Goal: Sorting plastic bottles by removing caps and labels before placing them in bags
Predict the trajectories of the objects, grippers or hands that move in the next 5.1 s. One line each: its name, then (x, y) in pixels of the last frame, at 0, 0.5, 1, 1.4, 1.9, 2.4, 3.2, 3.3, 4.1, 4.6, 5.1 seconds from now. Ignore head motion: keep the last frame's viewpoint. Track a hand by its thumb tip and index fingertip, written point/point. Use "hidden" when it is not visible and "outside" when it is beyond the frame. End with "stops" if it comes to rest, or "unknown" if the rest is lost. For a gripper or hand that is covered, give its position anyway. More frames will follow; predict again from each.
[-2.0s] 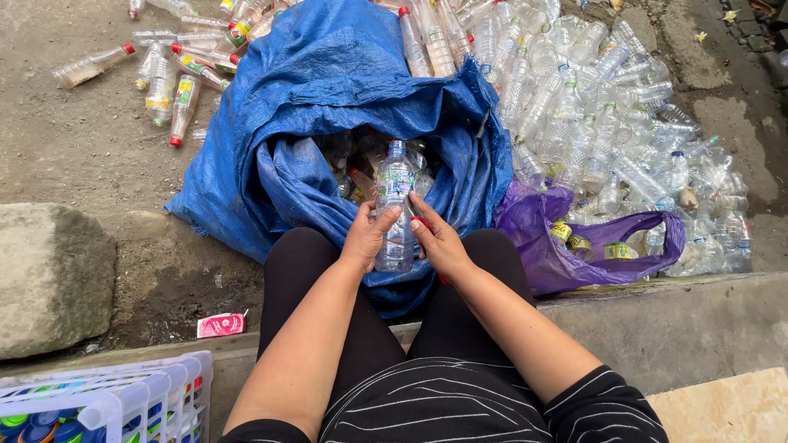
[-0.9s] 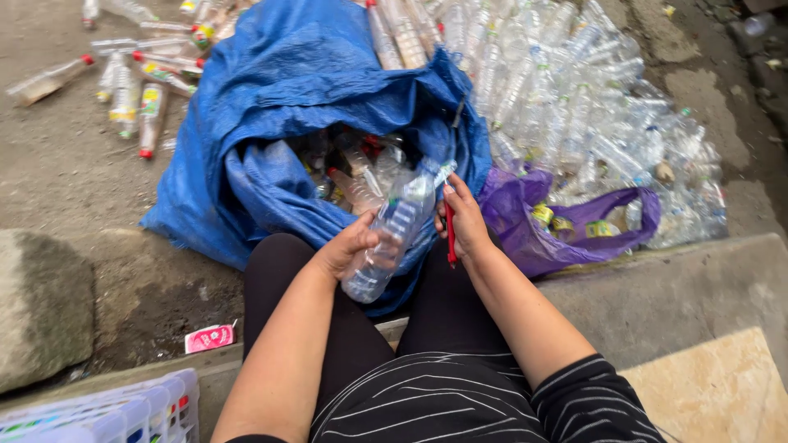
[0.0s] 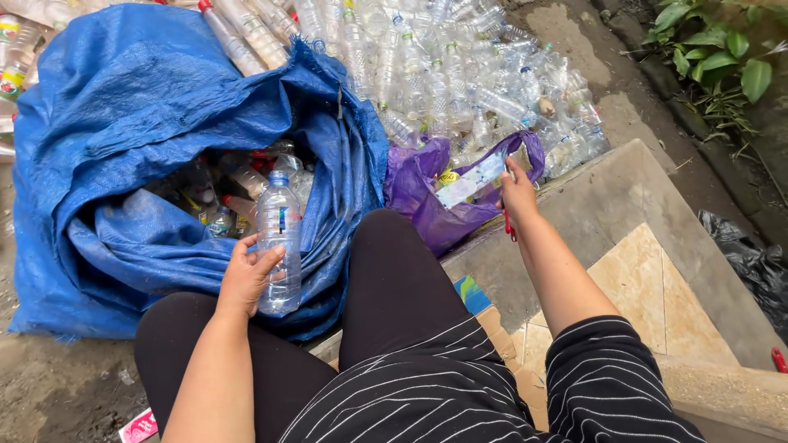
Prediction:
red utility knife: (507, 221) (509, 218) (509, 214) (366, 275) (353, 268) (449, 160) (303, 213) (302, 230) (294, 236) (290, 241) (360, 214)
clear water bottle with blue neck: (278, 244) (274, 243) (273, 239) (261, 234) (282, 205) (442, 106) hidden hidden hidden hidden hidden
clear sauce bottle with red cap: (244, 209) (244, 209) (244, 209) (244, 209) (244, 209) (244, 209) (244, 209) (244, 209) (244, 220) (248, 224) (274, 198)
left hand: (283, 248)/(260, 236) (280, 248)/(257, 237) (279, 244)/(257, 235) (265, 238)/(252, 237) (242, 240)/(256, 232) (255, 239)/(265, 238) (273, 263)/(268, 271) (276, 262)/(270, 270) (286, 264)/(279, 271) stops
right hand: (505, 172)/(509, 158) (485, 191)/(484, 182) (489, 183)/(491, 179) (326, 255)/(328, 239) (319, 231)/(324, 231) (447, 122)/(450, 127) (297, 229)/(308, 221) (294, 252)/(308, 228) (276, 253)/(301, 234) (275, 260)/(298, 242) (331, 203)/(331, 205)

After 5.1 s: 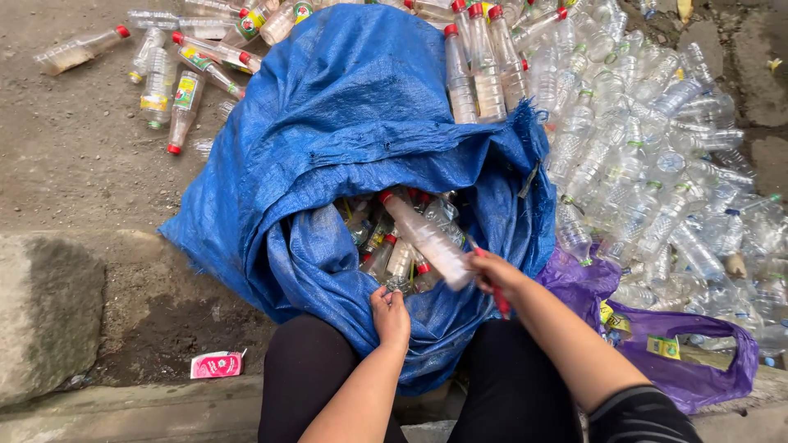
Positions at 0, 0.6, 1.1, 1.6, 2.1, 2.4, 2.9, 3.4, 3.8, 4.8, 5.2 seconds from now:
red utility knife: (492, 287) (529, 284) (529, 290) (546, 295) (545, 299) (548, 290) (495, 169) (435, 167) (388, 235) (459, 224) (497, 258)
clear sauce bottle with red cap: (427, 240) (476, 218) (489, 221) (465, 276) (458, 288) (463, 270) (465, 90) (432, 44) (432, 44) (432, 44) hidden
small clear Aqua bottle: hidden hidden hidden hidden hidden hidden hidden hidden hidden (405, 233) (444, 259)
blue Aqua label: hidden hidden hidden hidden hidden hidden hidden hidden hidden (419, 226) (443, 262)
left hand: (397, 291)/(386, 288) (401, 289)/(392, 285) (408, 278)/(403, 274) (384, 257)/(388, 242) (379, 255)/(380, 244) (371, 259)/(385, 248) (395, 265)/(387, 266) (400, 288)/(379, 283) (386, 296)/(365, 287) (404, 275)/(382, 255) (449, 287)/(430, 250)
right hand: (470, 261)/(466, 258) (528, 277)/(510, 257) (521, 295)/(510, 269) (533, 308)/(513, 280) (523, 315)/(506, 285) (529, 289)/(512, 268) (491, 119)/(493, 129) (403, 150)/(399, 146) (384, 244)/(389, 245) (437, 223)/(440, 221) (473, 240)/(477, 236)

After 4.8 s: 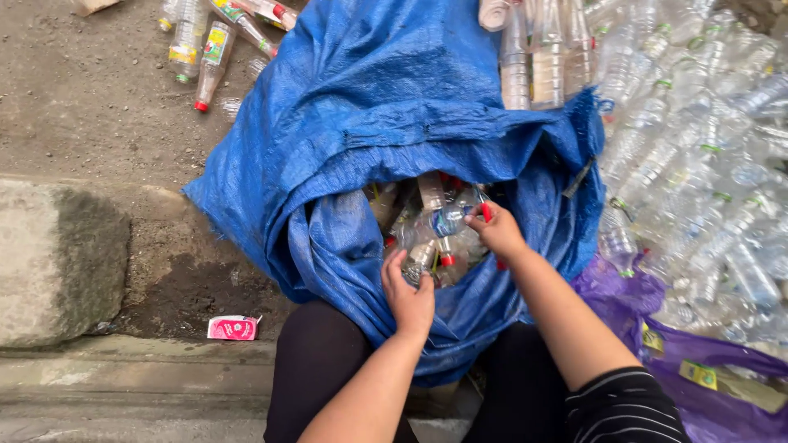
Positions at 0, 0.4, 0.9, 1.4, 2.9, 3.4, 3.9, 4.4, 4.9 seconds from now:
red utility knife: (491, 224) (531, 272) (484, 330) (474, 326) (473, 335) (474, 336) (483, 331) (473, 336) (469, 330)
small clear Aqua bottle: (431, 226) (472, 265) (456, 270) (450, 269) (444, 272) (444, 273) (449, 270) (442, 264) (444, 265)
blue Aqua label: (447, 221) (471, 269) (460, 257) (452, 257) (446, 253) (447, 252) (452, 259) (443, 254) (446, 250)
left hand: (426, 275)/(405, 252) (474, 296)/(457, 253) (462, 275)/(447, 249) (455, 272)/(440, 249) (447, 265)/(434, 258) (445, 262)/(433, 259) (458, 278)/(436, 249) (446, 271)/(424, 243) (452, 269)/(430, 247)
right hand: (467, 221)/(471, 218) (507, 250)/(512, 245) (492, 291)/(487, 263) (480, 289)/(478, 258) (464, 292)/(467, 261) (462, 291)/(464, 261) (486, 291)/(482, 256) (474, 296)/(468, 263) (463, 290)/(468, 258)

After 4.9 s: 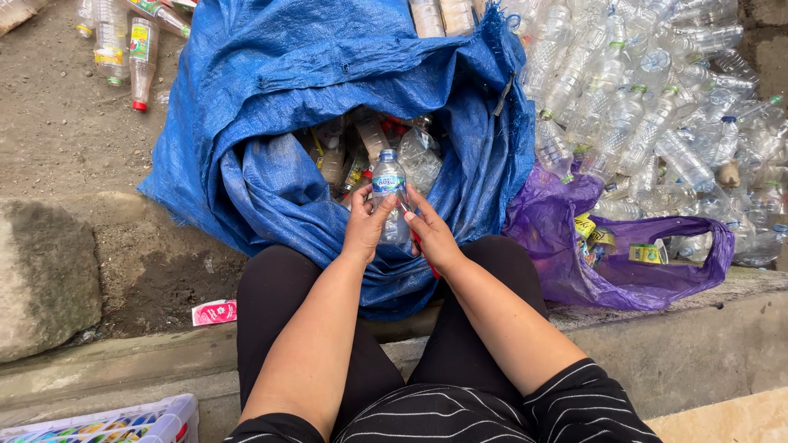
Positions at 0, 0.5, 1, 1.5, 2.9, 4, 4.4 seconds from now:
red utility knife: (422, 250) (428, 245) (463, 216) (510, 213) (468, 260) (473, 239) (540, 229)
small clear Aqua bottle: (389, 197) (393, 201) (419, 217) (400, 218) (425, 216) (427, 241) (439, 232)
blue Aqua label: (388, 182) (391, 183) (421, 205) (406, 202) (433, 197) (446, 227) (500, 179)
left hand: (394, 195)/(375, 186) (392, 194)/(379, 190) (412, 222)/(406, 199) (411, 223)/(391, 201) (420, 216)/(416, 202) (429, 254)/(424, 211) (426, 258)/(429, 207)
right hand: (409, 214)/(409, 186) (419, 206)/(414, 183) (464, 180)/(460, 159) (517, 174)/(518, 151) (451, 256)/(456, 208) (472, 240)/(455, 220) (526, 193)/(521, 170)

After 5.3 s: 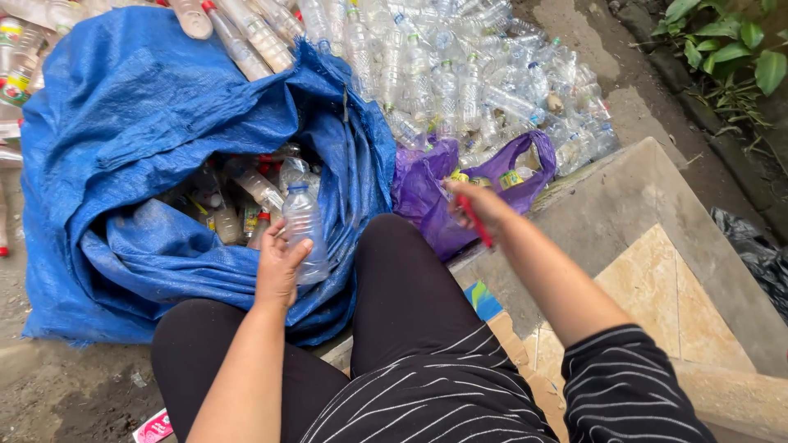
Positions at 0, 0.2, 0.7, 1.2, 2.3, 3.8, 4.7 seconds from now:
red utility knife: (473, 218) (394, 256) (391, 231) (434, 120) (303, 228) (315, 111) (293, 187)
small clear Aqua bottle: (304, 234) (313, 233) (347, 174) (426, 67) hidden hidden hidden
red-capped sauce bottle with yellow-green label: (257, 187) (257, 187) (257, 187) (257, 187) (261, 197) (180, 36) hidden
left hand: (313, 243)/(284, 220) (317, 240)/(297, 227) (284, 230)/(283, 226) (274, 245)/(267, 256) (297, 270)/(276, 282) (300, 269)/(281, 274) (317, 278)/(293, 280)
right hand: (447, 179)/(443, 194) (358, 247)/(362, 228) (368, 196)/(372, 201) (428, 71)/(437, 89) (311, 235)/(314, 220) (291, 75)/(294, 87) (303, 189)/(300, 181)

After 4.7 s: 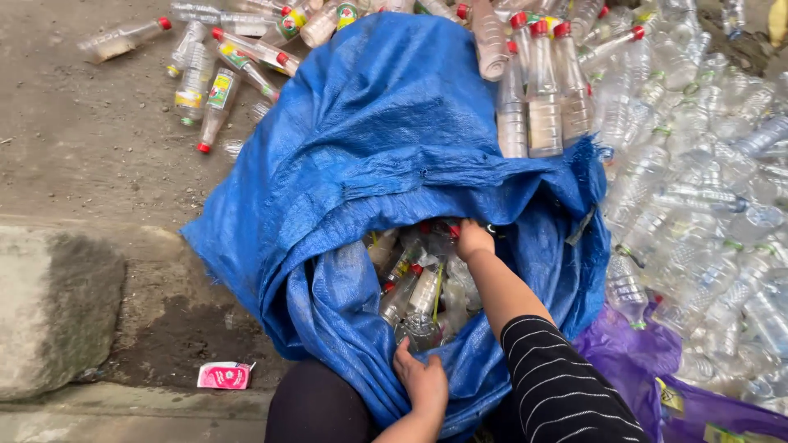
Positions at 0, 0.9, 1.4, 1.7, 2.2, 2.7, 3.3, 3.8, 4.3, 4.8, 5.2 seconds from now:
red utility knife: (454, 230) (445, 256) (493, 336) (549, 354) (572, 335) (582, 343) (595, 350) (603, 373) (586, 352) (594, 361) (638, 438)
small Coca-Cola bottle: hidden (422, 250) (461, 306) (472, 327) (485, 346) (499, 372) (497, 370) (495, 372) (498, 373) (500, 377) (502, 391)
red bottle cap: hidden (409, 253) (477, 267) (507, 301) (535, 331) (552, 351) (548, 350) (547, 352) (549, 359) (556, 366) (576, 407)
left hand: (432, 360)/(407, 340) (433, 352)/(410, 329) (472, 341)/(439, 308) (469, 356)/(451, 324) (471, 358)/(467, 330) (489, 402)/(478, 361) (485, 396)/(473, 355) (481, 401)/(473, 358) (476, 396)/(478, 356) (482, 408)/(481, 365) (500, 436)/(478, 375)
right hand: (463, 240)/(466, 228) (444, 275)/(449, 245) (452, 331)/(468, 311) (528, 332)/(534, 316) (533, 334)/(547, 335) (553, 350)/(556, 346) (556, 363)/(561, 340) (563, 357)/(559, 335) (552, 371)/(554, 345) (557, 382)/(557, 352) (566, 432)/(574, 391)

